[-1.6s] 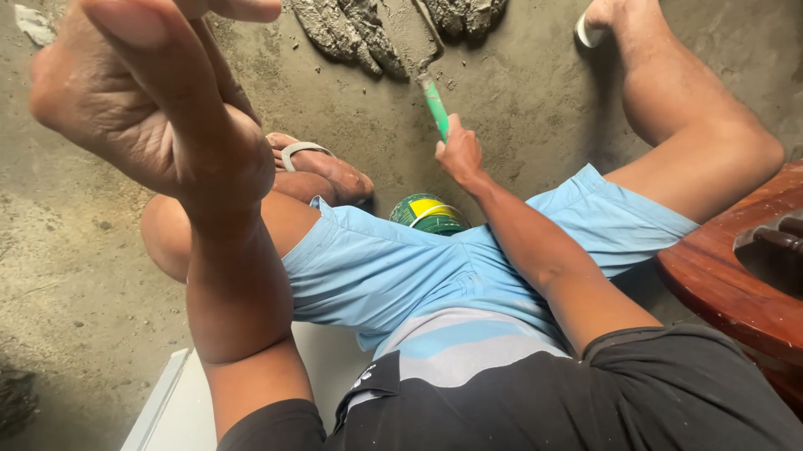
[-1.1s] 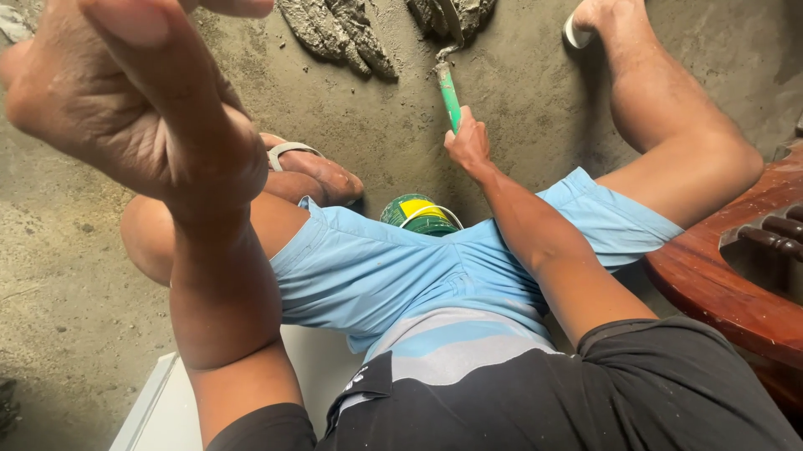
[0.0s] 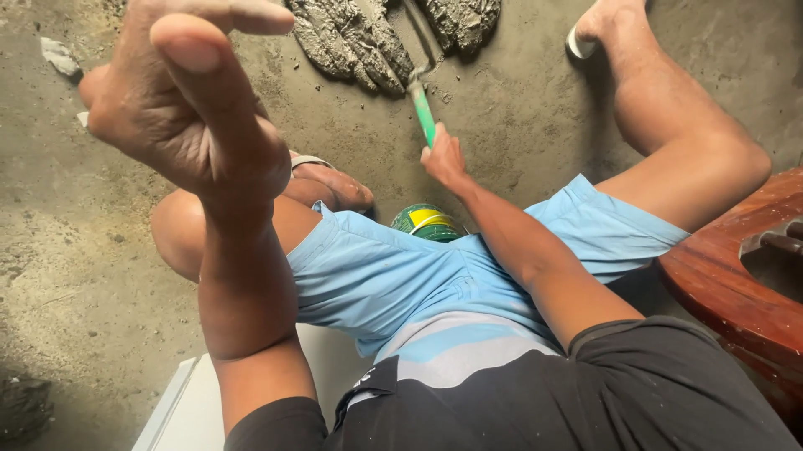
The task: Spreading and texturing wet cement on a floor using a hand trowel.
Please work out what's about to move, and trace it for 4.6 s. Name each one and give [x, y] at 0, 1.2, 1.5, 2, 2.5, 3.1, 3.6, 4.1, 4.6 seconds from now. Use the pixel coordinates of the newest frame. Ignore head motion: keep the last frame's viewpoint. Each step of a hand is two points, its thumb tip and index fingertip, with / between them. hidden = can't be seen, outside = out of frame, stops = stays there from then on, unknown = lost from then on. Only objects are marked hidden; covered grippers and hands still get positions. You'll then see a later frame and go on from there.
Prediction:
hand trowel with green handle: [415, 85] outside outside [424, 41] [411, 85] [369, 0] [443, 83] [464, 89] [431, 100]
left hand: [172, 32]/[280, 30] [213, 42]/[303, 51] [186, 26]/[286, 40] [226, 59]/[308, 58] [260, 61]/[327, 65] [161, 8]/[275, 26] outside/[262, 30] outside/[192, 95] outside/[290, 81]
right hand: [428, 148]/[436, 138] [418, 76]/[421, 60] [379, 30]/[386, 17] [435, 115]/[441, 108] [427, 146]/[433, 136] [396, 79]/[396, 63] [446, 144]/[455, 142] [458, 134]/[468, 144] [445, 159]/[452, 155]

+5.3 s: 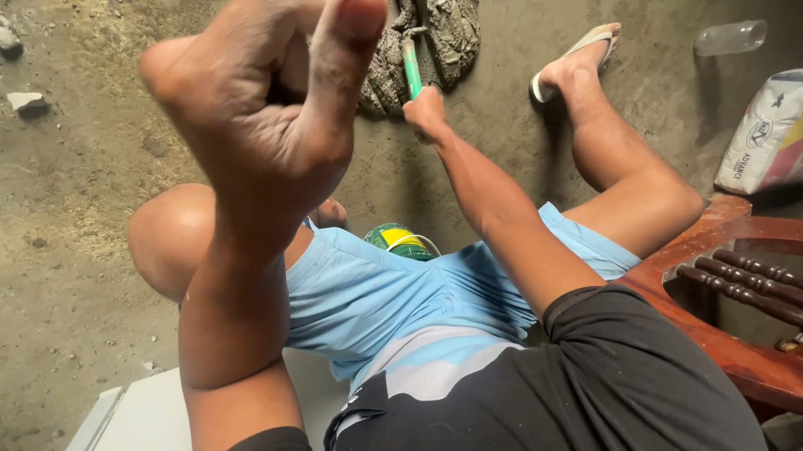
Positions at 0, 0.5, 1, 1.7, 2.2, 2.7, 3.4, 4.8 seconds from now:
hand trowel with green handle: [408, 45] [424, 65] [400, 95] [434, 89] [431, 85] [414, 12] outside [447, 140]
left hand: outside/[313, 100] outside/[374, 47] outside/[381, 41] outside outside outside outside [164, 83]/[220, 71]
right hand: [415, 111]/[417, 109] [427, 110]/[427, 113] [392, 106]/[396, 112] [437, 148]/[438, 148] [430, 139]/[436, 144] [416, 82]/[422, 79] [408, 17]/[411, 17] [431, 182]/[438, 190]

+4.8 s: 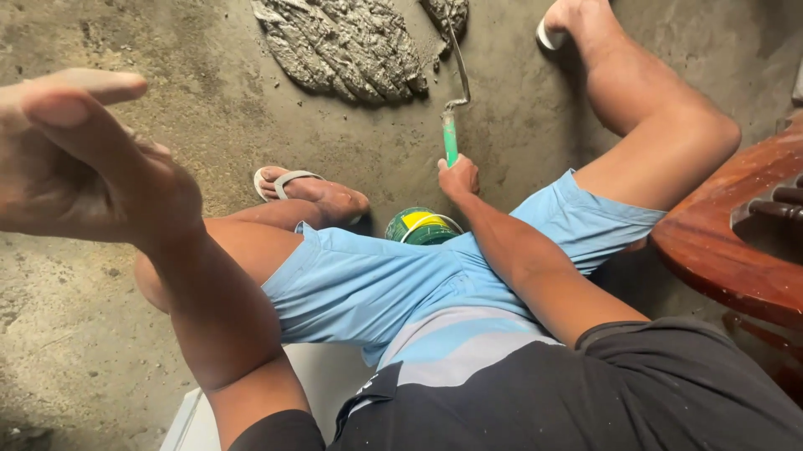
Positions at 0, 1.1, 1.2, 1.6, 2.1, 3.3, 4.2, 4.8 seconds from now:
hand trowel with green handle: [449, 110] [378, 55] [375, 63] [389, 67] [420, 54] [497, 54] [402, 32] [434, 12]
left hand: [24, 97]/[121, 81] outside/[77, 155] outside/[84, 153] [41, 59]/[140, 70] outside outside outside outside
right hand: [440, 157]/[449, 164] [366, 117]/[383, 119] [375, 124]/[387, 125] [413, 132]/[426, 122] [417, 104]/[430, 125] [479, 75]/[491, 82] [423, 58]/[428, 54] [449, 34]/[452, 32]

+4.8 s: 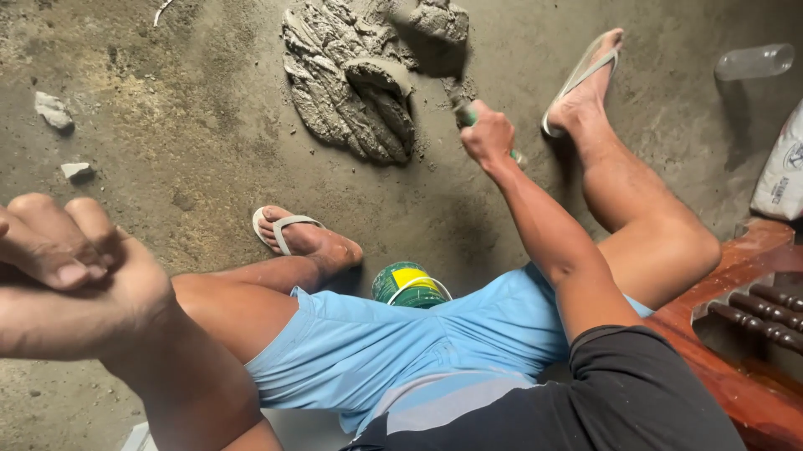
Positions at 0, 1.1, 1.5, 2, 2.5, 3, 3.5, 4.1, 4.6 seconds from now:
hand trowel with green handle: [459, 100] [510, 43] [412, 15] [497, 122] [445, 156] [458, 91] [474, 153] [492, 110] [417, 80]
left hand: outside/[36, 281] outside/[66, 201] outside/[47, 198] outside [1, 267]/[21, 306] outside/[26, 298] outside outside outside
right hand: [469, 122]/[472, 120] [497, 66]/[517, 71] [440, 33]/[438, 35] [484, 138]/[493, 145] [448, 181]/[451, 182] [465, 118]/[466, 122] [457, 173]/[466, 178] [478, 132]/[487, 139] [427, 109]/[433, 111]

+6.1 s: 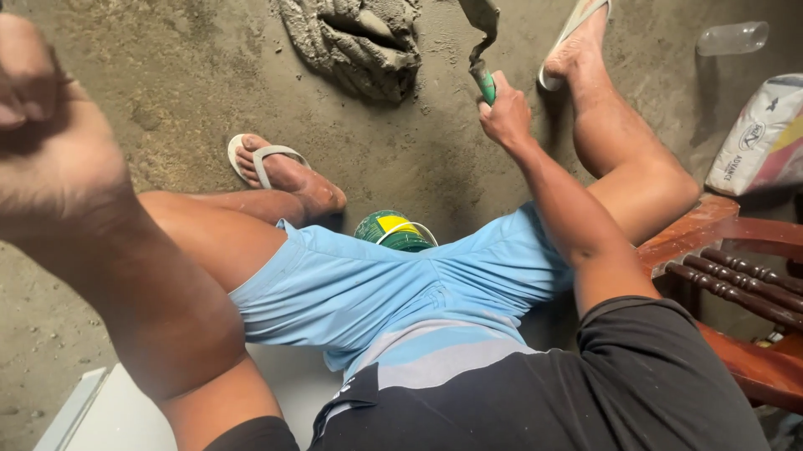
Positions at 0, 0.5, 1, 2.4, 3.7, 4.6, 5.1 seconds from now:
hand trowel with green handle: [479, 68] [500, 80] [471, 62] outside outside [418, 88] [353, 96]
right hand: [479, 100]/[490, 91] [477, 96]/[490, 103] [460, 87]/[469, 95] [452, 12]/[452, 15] outside [416, 123]/[427, 128] [339, 126]/[367, 140]

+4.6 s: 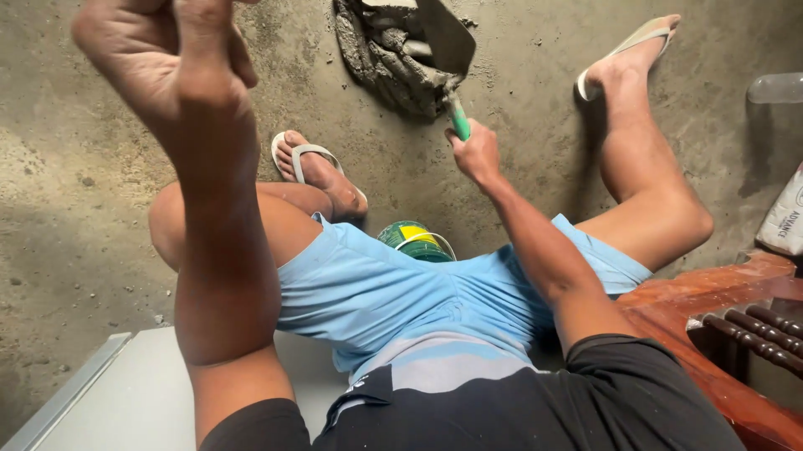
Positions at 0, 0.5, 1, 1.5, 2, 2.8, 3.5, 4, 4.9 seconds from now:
hand trowel with green handle: [453, 98] [390, 97] [317, 54] [404, 71] [397, 140] [438, 74] [460, 130] [452, 68] [415, 146]
left hand: outside/[225, 73] outside/[169, 31] outside outside outside/[162, 47] outside outside outside/[110, 15] [50, 177]/[70, 193]
right hand: [447, 131]/[457, 137] [373, 123]/[398, 139] [295, 70]/[300, 91] [400, 87]/[400, 104] [399, 171]/[406, 173] [423, 102]/[438, 108] [477, 152]/[485, 148] [454, 103]/[468, 105] [432, 176]/[438, 172]

